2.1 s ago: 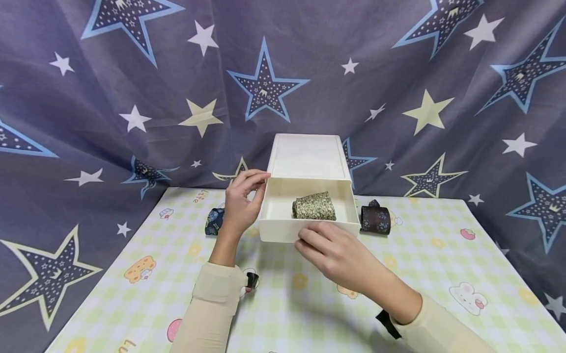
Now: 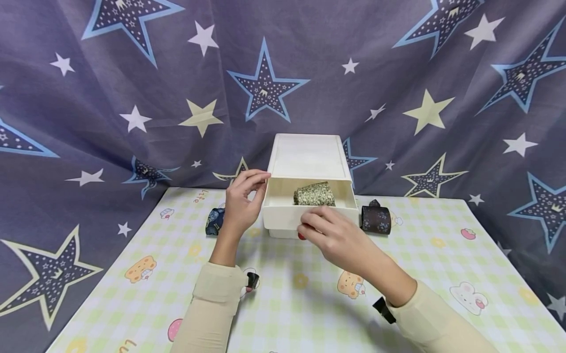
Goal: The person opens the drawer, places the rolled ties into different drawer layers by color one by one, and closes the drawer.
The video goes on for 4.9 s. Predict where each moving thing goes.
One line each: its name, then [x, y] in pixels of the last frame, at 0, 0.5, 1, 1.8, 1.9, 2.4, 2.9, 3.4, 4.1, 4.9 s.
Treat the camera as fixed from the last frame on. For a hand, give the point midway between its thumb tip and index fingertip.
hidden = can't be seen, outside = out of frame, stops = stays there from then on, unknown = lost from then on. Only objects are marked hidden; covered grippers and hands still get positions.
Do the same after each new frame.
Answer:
white drawer with red knob: [310, 211] [310, 208] [310, 206] [309, 201] [309, 201] [308, 198] [308, 195] [309, 193] stops
right hand: [296, 229] [299, 223] [298, 220] [296, 215] [297, 215] [296, 211] [296, 207] [297, 205] [297, 201] [297, 199]

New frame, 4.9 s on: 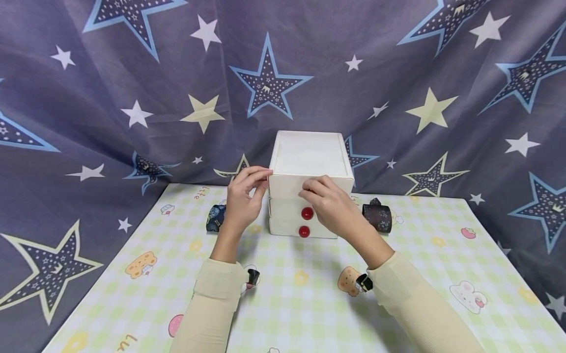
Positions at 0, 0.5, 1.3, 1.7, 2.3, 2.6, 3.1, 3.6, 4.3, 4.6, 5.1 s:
right hand: [299, 196] [299, 195] [296, 206] [293, 215] [293, 224] [297, 221] [297, 217] [296, 215] [296, 215] [296, 216] [295, 220]

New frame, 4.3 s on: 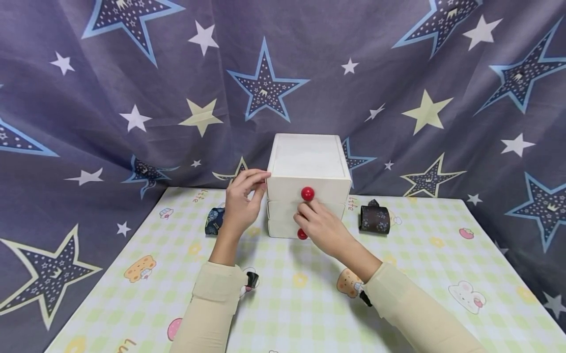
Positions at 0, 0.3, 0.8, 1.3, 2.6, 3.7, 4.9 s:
white drawer with red knob: [306, 213] [306, 214] [306, 215] [305, 217] [305, 222] [305, 227] [306, 232]
right hand: [294, 217] [294, 218] [294, 222] [293, 228] [293, 237] [294, 245] [294, 255]

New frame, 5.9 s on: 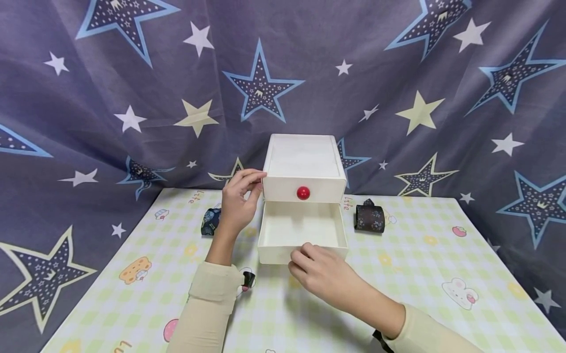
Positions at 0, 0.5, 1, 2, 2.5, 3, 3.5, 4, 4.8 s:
right hand: [290, 262] [290, 267] [290, 272] [284, 273] [288, 267] [301, 255] [315, 235] [337, 219] [354, 214]

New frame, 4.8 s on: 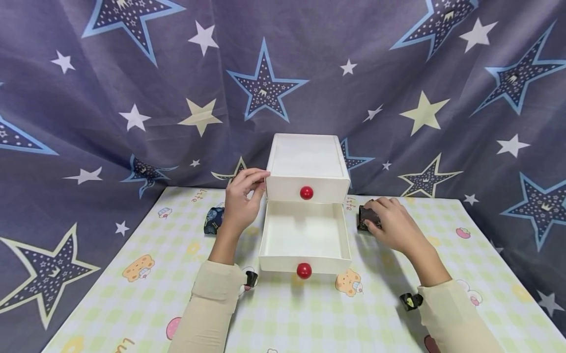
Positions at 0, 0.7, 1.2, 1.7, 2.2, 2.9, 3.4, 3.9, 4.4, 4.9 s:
dark brown patterned rolled tie: [371, 219] [370, 218] [369, 219] [370, 216] [370, 217] [372, 212] [375, 209] [377, 205] [377, 205] [371, 207]

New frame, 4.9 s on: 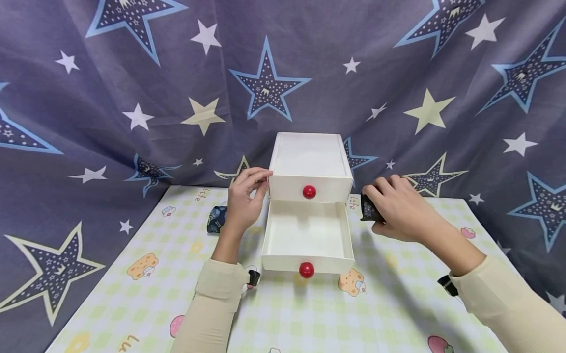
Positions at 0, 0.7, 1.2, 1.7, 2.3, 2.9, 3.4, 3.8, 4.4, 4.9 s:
dark brown patterned rolled tie: [374, 208] [357, 213] [348, 218] [342, 217] [330, 219] [314, 223] [310, 227] [311, 230] [309, 235] [309, 239]
right hand: [362, 209] [348, 212] [338, 217] [332, 217] [322, 218] [304, 221] [300, 226] [300, 232] [294, 238] [292, 236]

